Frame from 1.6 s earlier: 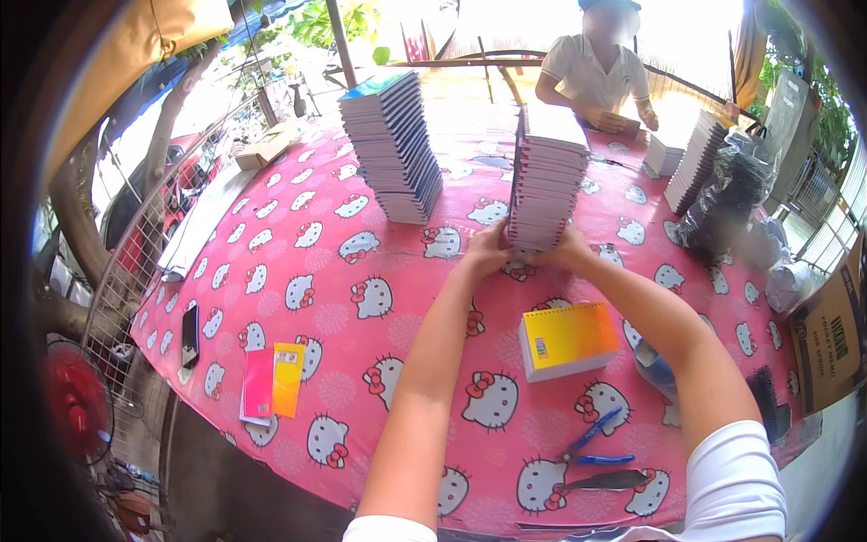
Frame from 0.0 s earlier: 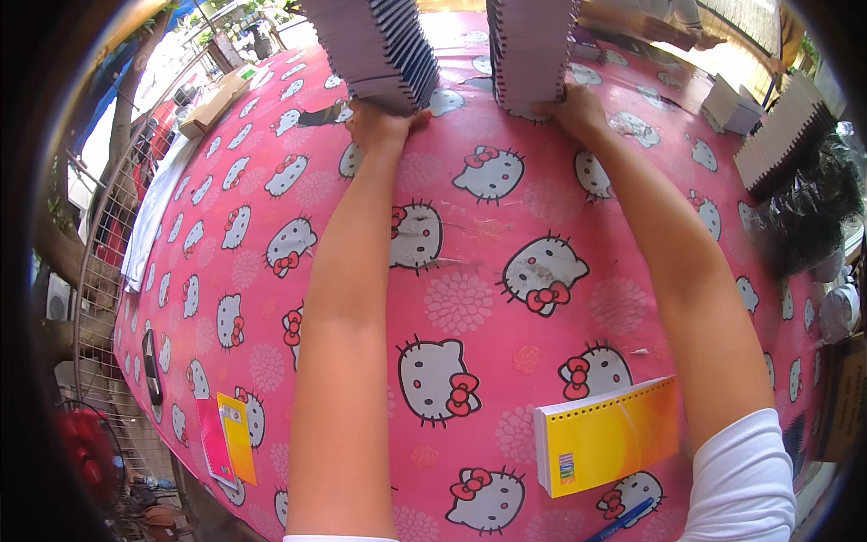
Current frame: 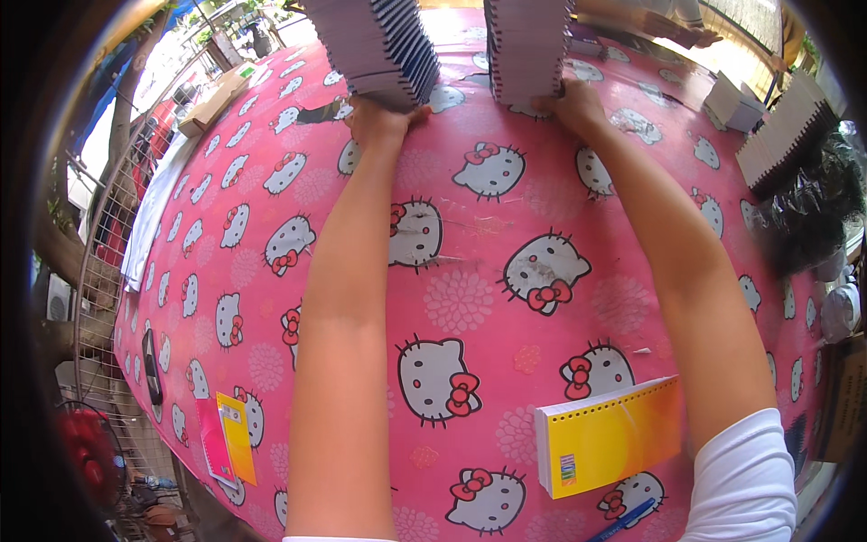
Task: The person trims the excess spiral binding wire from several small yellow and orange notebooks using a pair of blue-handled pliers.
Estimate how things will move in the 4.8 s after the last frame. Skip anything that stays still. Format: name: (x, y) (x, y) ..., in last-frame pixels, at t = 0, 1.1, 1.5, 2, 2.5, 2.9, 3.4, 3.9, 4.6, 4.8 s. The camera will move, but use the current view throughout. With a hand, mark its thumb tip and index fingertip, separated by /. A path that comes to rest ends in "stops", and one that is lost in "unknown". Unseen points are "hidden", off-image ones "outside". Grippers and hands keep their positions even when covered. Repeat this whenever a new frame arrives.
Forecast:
tall stack of spiral notebooks with pale top: (526, 51) (444, 55) (518, 94) stops
tall stack of spiral notebooks with blue-green top: (379, 51) (371, 59) (396, 80) stops
short stack of unbound yellow-orange notebooks: (611, 436) (611, 436) (611, 436) (611, 436) (597, 422) (642, 438) hidden (618, 490) (631, 474) (625, 473)
blue-handled pliers: (622, 522) (622, 522) (622, 522) (622, 522) (622, 522) (622, 522) (665, 525) outside stops
left hand: (426, 115)/(362, 89) (384, 106)/(363, 88) (435, 217)/(417, 176) (392, 248)/(365, 221) (569, 372)/(534, 361) (603, 408)/(516, 345) unknown
right hand: (530, 102)/(547, 90) (484, 93)/(496, 69) (525, 152)/(517, 126) (601, 305)/(630, 240) (592, 410)/(601, 379) (631, 434)/(669, 355) (650, 533)/(671, 503) outside (599, 536)/(578, 534) (602, 537)/(580, 537)

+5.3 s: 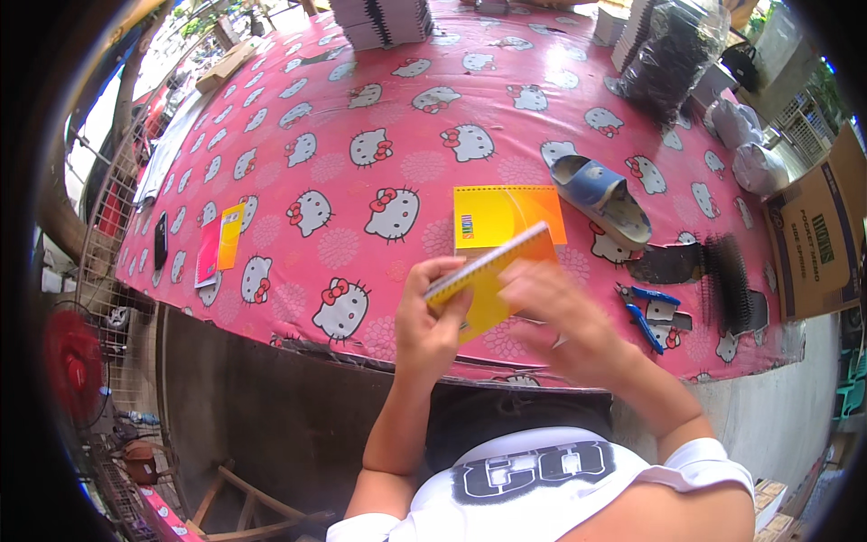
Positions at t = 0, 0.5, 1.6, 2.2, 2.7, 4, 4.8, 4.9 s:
blue slide sandal: (600, 198) (600, 198) (600, 198) (600, 198) (600, 198) (670, 308) (633, 198) (624, 202)
small yellow-orange notebook: (490, 282) (521, 318) (509, 300) (507, 306) (507, 307) (540, 321) (550, 321) (532, 314)
black spiral binding coil: hidden hidden (597, 308) (577, 313) (570, 314) (577, 334) (557, 316) (538, 310)
left hand: (471, 292)/(458, 268) (509, 331)/(502, 290) (547, 317)/(540, 300) (540, 319)/(539, 298) (533, 319)/(537, 302) (548, 330)/(534, 301) (515, 326)/(505, 302) (520, 342)/(505, 329)
right hand: (521, 322)/(521, 288) (539, 329)/(556, 319) (597, 318)/(596, 296) (573, 322)/(576, 297) (557, 317)/(564, 305) (620, 276)/(611, 262) (642, 238)/(659, 204) (643, 260)/(667, 216)

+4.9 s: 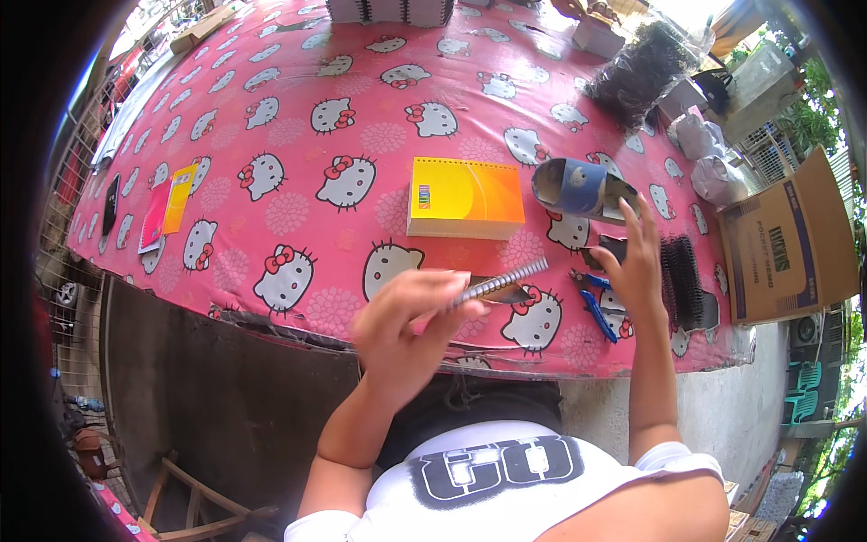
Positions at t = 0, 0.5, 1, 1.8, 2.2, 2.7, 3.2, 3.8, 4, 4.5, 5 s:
blue-handled pliers: (595, 297) (542, 363) (557, 307) (575, 286) (584, 275) stops
small yellow-orange notebook: (490, 287) (473, 295) (403, 275) (305, 249) stops
small yellow-orange notebook: hidden hidden hidden (464, 174) (458, 179) (439, 283) (453, 308) (455, 297) stops
black spiral binding coil: (499, 282) (507, 296) (391, 240) (281, 243) stops
black spiral binding coil: hidden hidden hidden hidden hidden hidden hidden (659, 266) (541, 308) (543, 311) (532, 304)
left hand: (474, 318)/(461, 301) (487, 344)/(487, 335) (342, 290)/(329, 294) (329, 281)/(329, 261) (377, 277)/(380, 258) (416, 280)/(409, 253) (472, 311)/(479, 289) (496, 308)/(490, 291) (498, 309)/(488, 297) (500, 312)/(491, 297) (486, 313)/(486, 297)
right hand: (598, 250)/(625, 209) (538, 383)/(542, 334) (553, 330)/(553, 303) (429, 221)/(417, 214) (430, 212)/(414, 209) (482, 293)/(474, 258) (499, 309)/(503, 291) (638, 248)/(644, 232) (545, 313)/(545, 287) (537, 313)/(532, 286) (517, 313)/(523, 292)

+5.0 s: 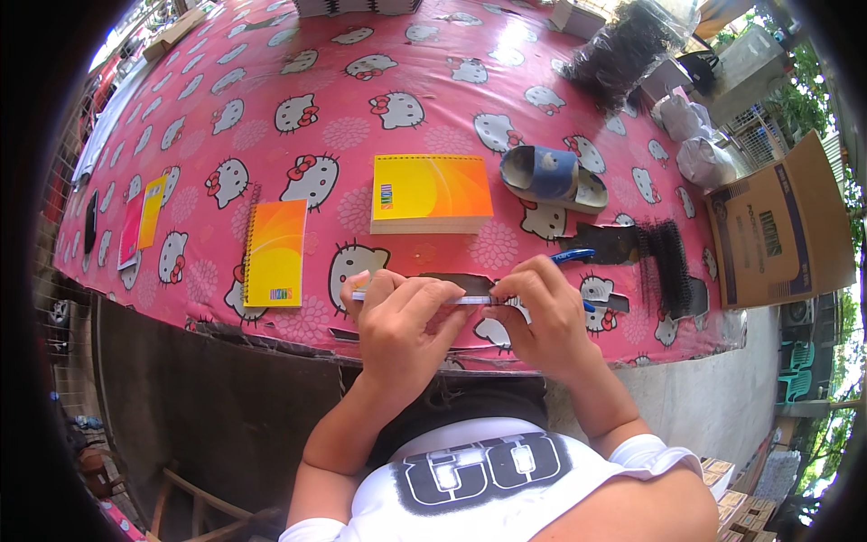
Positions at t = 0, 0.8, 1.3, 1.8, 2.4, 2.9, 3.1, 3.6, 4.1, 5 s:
small yellow-orange notebook: (427, 298) (445, 300) (442, 297) (438, 293) (427, 289) (437, 398) (434, 400) (401, 408) (318, 335) (274, 250)
black spiral binding coil: (504, 301) (491, 311) (454, 300) (437, 287) (411, 291) (382, 346) (384, 352) (392, 369) (317, 311) (244, 249)
left hand: (457, 311)/(454, 296) (478, 318)/(476, 258) (451, 308)/(450, 230) (420, 298)/(406, 270) (403, 306)/(402, 285) (391, 350)/(405, 303) (400, 369)/(412, 335) (424, 395)/(408, 370) (323, 319)/(294, 303) (317, 283)/(303, 259)
right hand: (489, 311)/(494, 289) (498, 328)/(498, 299) (477, 326)/(475, 298) (462, 318)/(455, 271) (438, 325)/(424, 278) (398, 345)/(390, 325) (407, 352)/(403, 333) (425, 370)/(422, 372) (335, 336)/(320, 299) (397, 221)/(376, 213)

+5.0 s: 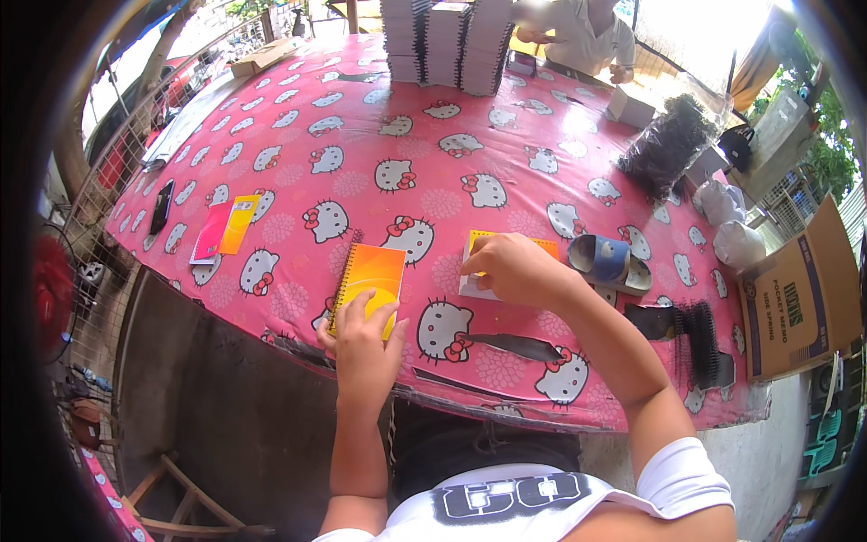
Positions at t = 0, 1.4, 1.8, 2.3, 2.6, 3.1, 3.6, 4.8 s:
small yellow-orange notebook: (512, 249) (504, 353) (503, 343) (503, 344) (505, 340) (512, 343) (510, 342) (520, 346)
black spiral binding coil: hidden hidden hidden (657, 313) (567, 351) (576, 356) (568, 353) (547, 355)
left hand: (406, 326)/(396, 303) (502, 368)/(494, 336) (515, 356)/(518, 343) (525, 358)/(521, 344) (528, 355)/(525, 342) (531, 357)/(524, 340) (522, 360)/(525, 340) (534, 362)/(546, 328)
right hand: (483, 286)/(465, 277) (519, 362)/(529, 353) (650, 319)/(669, 312) (656, 321)/(656, 307) (561, 350)/(566, 334) (578, 355)/(577, 341) (545, 361)/(556, 342) (552, 373)/(561, 346)

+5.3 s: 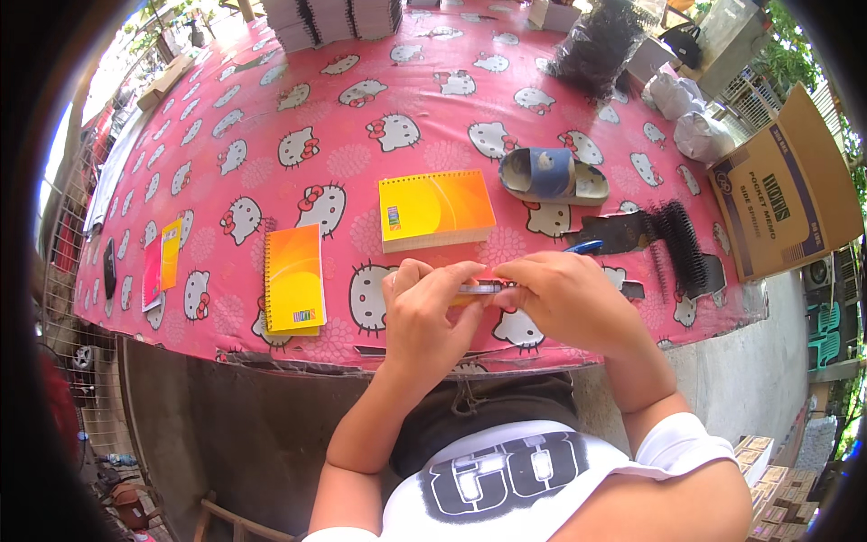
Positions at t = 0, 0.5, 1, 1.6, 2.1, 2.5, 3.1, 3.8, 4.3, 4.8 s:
blue-handled pliers: (583, 251) (583, 251) (583, 251) (583, 251) (583, 251) (583, 251) (583, 251) (583, 251) (560, 273) (505, 335)
small yellow-orange notebook: (463, 289) (456, 294) (462, 290) (451, 285) (450, 292) (454, 289) (444, 288) (431, 286) (460, 271) (445, 262)
black spiral binding coil: (501, 286) (511, 291) (511, 288) (497, 286) (491, 290) (480, 289) (451, 286) (420, 284) (465, 260) (451, 255)
left hand: (479, 300)/(477, 272) (469, 308)/(470, 287) (467, 305)/(470, 287) (478, 301)/(469, 273) (473, 305)/(450, 286) (468, 300)/(440, 280) (430, 289)/(413, 268) (412, 300)/(405, 271) (434, 293)/(412, 278) (443, 316)/(430, 314)
right hand: (509, 303)/(502, 276) (505, 299)/(512, 281) (500, 300)/(510, 278) (496, 292)/(503, 286) (503, 322)/(521, 296) (486, 311)/(487, 281) (468, 314)/(460, 277) (448, 313)/(450, 284) (569, 291)/(570, 248) (508, 363)/(502, 306)

